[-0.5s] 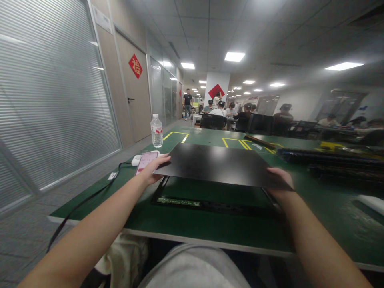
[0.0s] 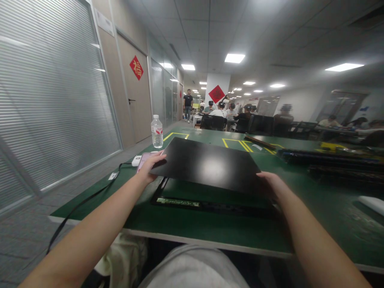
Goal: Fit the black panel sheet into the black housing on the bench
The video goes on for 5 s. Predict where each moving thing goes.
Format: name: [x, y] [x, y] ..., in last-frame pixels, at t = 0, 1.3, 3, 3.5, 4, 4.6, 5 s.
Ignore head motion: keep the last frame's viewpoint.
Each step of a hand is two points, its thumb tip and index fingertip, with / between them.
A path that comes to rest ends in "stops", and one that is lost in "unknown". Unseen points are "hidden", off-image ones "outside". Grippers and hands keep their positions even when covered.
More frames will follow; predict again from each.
black panel sheet: [210, 164] [207, 166] [212, 172] [213, 173] stops
left hand: [168, 157]/[172, 150] [168, 158]/[172, 152] [176, 166]/[177, 161] [176, 166]/[177, 162] [176, 168]/[177, 164] [177, 169]/[179, 165] [177, 170]/[177, 167]
right hand: [256, 175]/[251, 175] [262, 175]/[260, 174] unknown

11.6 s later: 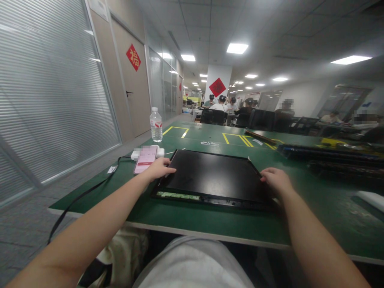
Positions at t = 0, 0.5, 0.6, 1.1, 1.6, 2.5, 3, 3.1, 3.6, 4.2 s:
left hand: [176, 170]/[174, 169] [176, 172]/[172, 171] [176, 172]/[171, 172] [178, 179]/[178, 165] [173, 192]/[184, 171] [171, 191]/[187, 174] [177, 183]/[184, 170] [178, 174]/[181, 166] [166, 171]/[179, 166] [164, 171]/[176, 167]

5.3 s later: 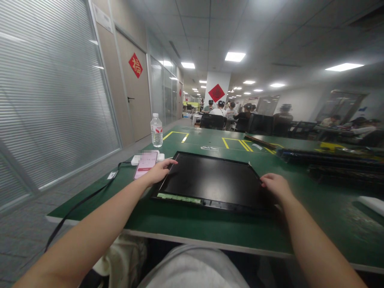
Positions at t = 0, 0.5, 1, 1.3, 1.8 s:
left hand: [168, 174]/[178, 164] [172, 169]/[173, 161] [175, 168]/[173, 160] [177, 167]/[177, 163] [172, 172]/[177, 166]

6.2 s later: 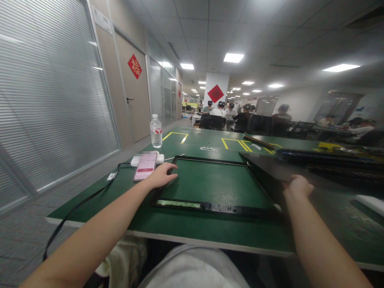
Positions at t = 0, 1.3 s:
right hand: [289, 176]/[303, 179] [279, 180]/[284, 176]

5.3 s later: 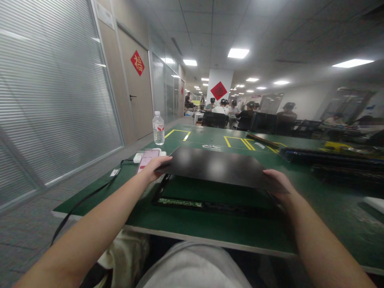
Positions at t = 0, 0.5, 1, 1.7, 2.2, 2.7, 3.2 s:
black panel sheet: [218, 167] [214, 164] [211, 165] [211, 166] [213, 169] [214, 171] [215, 172]
left hand: [173, 159]/[170, 159] [172, 158]/[173, 153] [171, 160]/[173, 155] [173, 163]/[174, 160] [176, 164]/[176, 161] [176, 166]/[176, 162] [177, 168]/[176, 165]

